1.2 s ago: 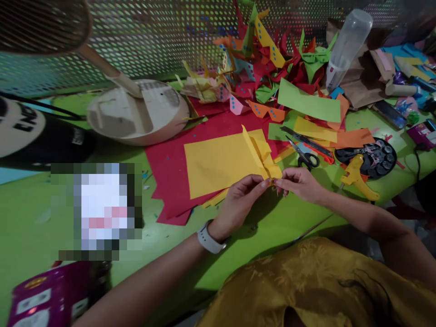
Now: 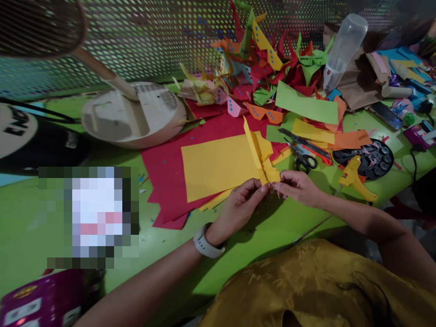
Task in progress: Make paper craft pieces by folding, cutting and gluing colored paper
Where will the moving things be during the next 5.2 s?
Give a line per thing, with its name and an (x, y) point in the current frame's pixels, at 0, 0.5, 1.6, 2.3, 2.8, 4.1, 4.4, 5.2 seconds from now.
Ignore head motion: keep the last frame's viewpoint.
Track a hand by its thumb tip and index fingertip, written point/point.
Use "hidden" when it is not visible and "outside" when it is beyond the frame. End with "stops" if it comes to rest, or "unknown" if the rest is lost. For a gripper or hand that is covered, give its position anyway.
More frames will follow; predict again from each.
yellow paper glasses cutout: (262, 157) (267, 165) (270, 191) (259, 168) (249, 168) (254, 172) (255, 172) (256, 177)
left hand: (271, 187)/(264, 197) (269, 190)/(261, 201) (260, 174)/(252, 189) (257, 170)/(260, 179) (255, 171)/(257, 174) (263, 181)/(262, 181) (265, 183)/(267, 184) (269, 186)/(270, 192)
right hand: (268, 190)/(280, 192) (287, 171)/(292, 183) (270, 192)/(272, 194) (270, 188)/(272, 187) (271, 195)/(273, 197) (272, 184)/(277, 188) stops

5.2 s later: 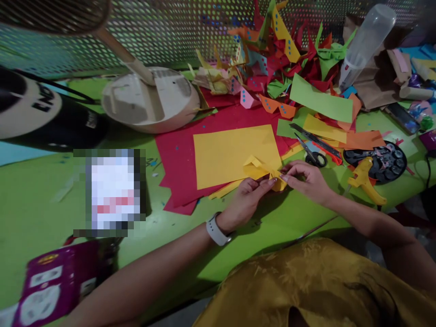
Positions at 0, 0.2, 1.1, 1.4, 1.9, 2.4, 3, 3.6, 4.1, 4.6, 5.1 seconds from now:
left hand: (279, 181)/(278, 187) (280, 180)/(282, 185) (277, 182)/(275, 186) (277, 180)/(277, 177) (277, 179)/(276, 182) (275, 179)/(276, 176) (275, 177)/(275, 174) (273, 174)/(271, 171) (276, 176)/(277, 179) (281, 181)/(280, 183) (287, 189)/(284, 192)
right hand: (281, 177)/(287, 183) (280, 178)/(288, 183) (282, 179)/(288, 185) (281, 182)/(287, 187) (282, 177)/(286, 187) (275, 185)/(282, 185) (277, 185)/(281, 186) (274, 188)/(281, 191) (277, 186)/(285, 190) (281, 179)/(290, 185) (281, 180)/(292, 187)

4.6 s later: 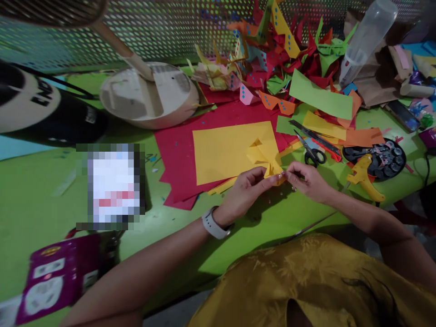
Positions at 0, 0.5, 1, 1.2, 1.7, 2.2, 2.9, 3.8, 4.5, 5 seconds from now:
yellow paper glasses cutout: (264, 159) (262, 168) (265, 165) (269, 159) (270, 156) (276, 165) (277, 171) (286, 169) (278, 158) (282, 156)
left hand: (280, 177)/(279, 179) (286, 185)/(283, 188) (285, 187)/(282, 186) (284, 186)/(281, 188) (267, 170)/(268, 169) (279, 179)/(277, 178) (258, 159)/(258, 155) (281, 184)/(277, 168) (250, 167)/(246, 150) (266, 183)/(271, 173)
right hand: (280, 175)/(289, 181) (280, 176)/(291, 184) (282, 173)/(291, 182) (286, 167)/(296, 177) (284, 170)/(291, 179) (281, 172)/(286, 176) (282, 183)/(288, 185) (307, 157)/(299, 146) (305, 153)/(305, 133) (280, 196)/(271, 195)

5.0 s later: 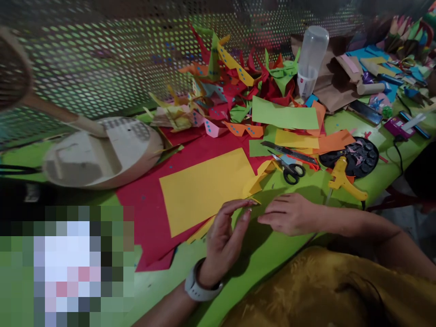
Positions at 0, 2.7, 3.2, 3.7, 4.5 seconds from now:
yellow paper glasses cutout: (258, 182) (266, 178) (266, 178) (270, 168) (270, 187)
left hand: (247, 214)/(248, 203) (361, 253)/(343, 205) (254, 205)/(241, 187) (249, 195)/(253, 191) (256, 208)/(247, 181)

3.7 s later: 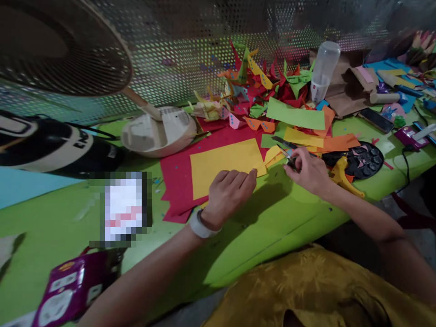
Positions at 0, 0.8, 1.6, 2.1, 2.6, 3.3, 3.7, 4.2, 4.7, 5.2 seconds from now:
yellow paper glasses cutout: (274, 158) (271, 173) (269, 175) (264, 197) (270, 210) (266, 173) (266, 166) (255, 175) (252, 177) (245, 176)
left hand: (253, 177)/(257, 175) (257, 189)/(252, 164) (253, 186)/(256, 170) (245, 184)/(262, 178) (251, 191)/(272, 185) (252, 178)/(255, 172) (253, 176)/(251, 179) (241, 181)/(242, 177) (236, 185)/(238, 184) (230, 182)/(233, 184)
right hand: (286, 165)/(290, 157) (292, 169)/(283, 159) (287, 176)/(285, 169) (275, 183)/(277, 192) (269, 194)/(274, 200) (272, 173)/(276, 170) (276, 170)/(277, 164) (279, 185)/(278, 180) (292, 192)/(292, 191) (281, 194)/(281, 196)

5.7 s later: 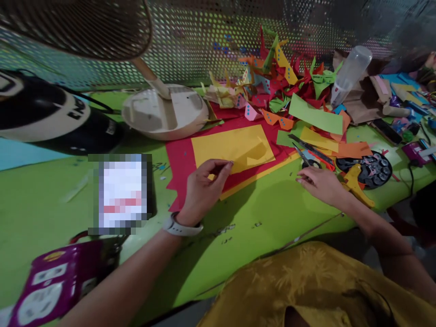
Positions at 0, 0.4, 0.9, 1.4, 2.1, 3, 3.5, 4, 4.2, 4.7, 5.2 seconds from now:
small green paper strip: (285, 139) (285, 139) (284, 135) (278, 141) (280, 132) (286, 136) (286, 136) (284, 131) (286, 128) (281, 164) (269, 191)
left hand: (232, 164)/(231, 165) (233, 165)/(228, 157) (237, 170)/(235, 160) (239, 171)/(237, 159) (256, 184)/(259, 174) (260, 195)/(260, 176) (258, 198)/(258, 176) (260, 199)/(260, 177) (260, 198)/(259, 177) (255, 189)/(259, 171) (260, 201)/(263, 199)
right hand: (300, 179)/(298, 178) (295, 154)/(288, 151) (283, 142)/(280, 143) (281, 138)/(282, 143) (281, 138)/(283, 133) (300, 162)/(295, 154) (320, 154)/(319, 154) (286, 150)/(288, 141) (291, 144)/(293, 139) (295, 168)/(286, 169) (283, 189)/(279, 192)

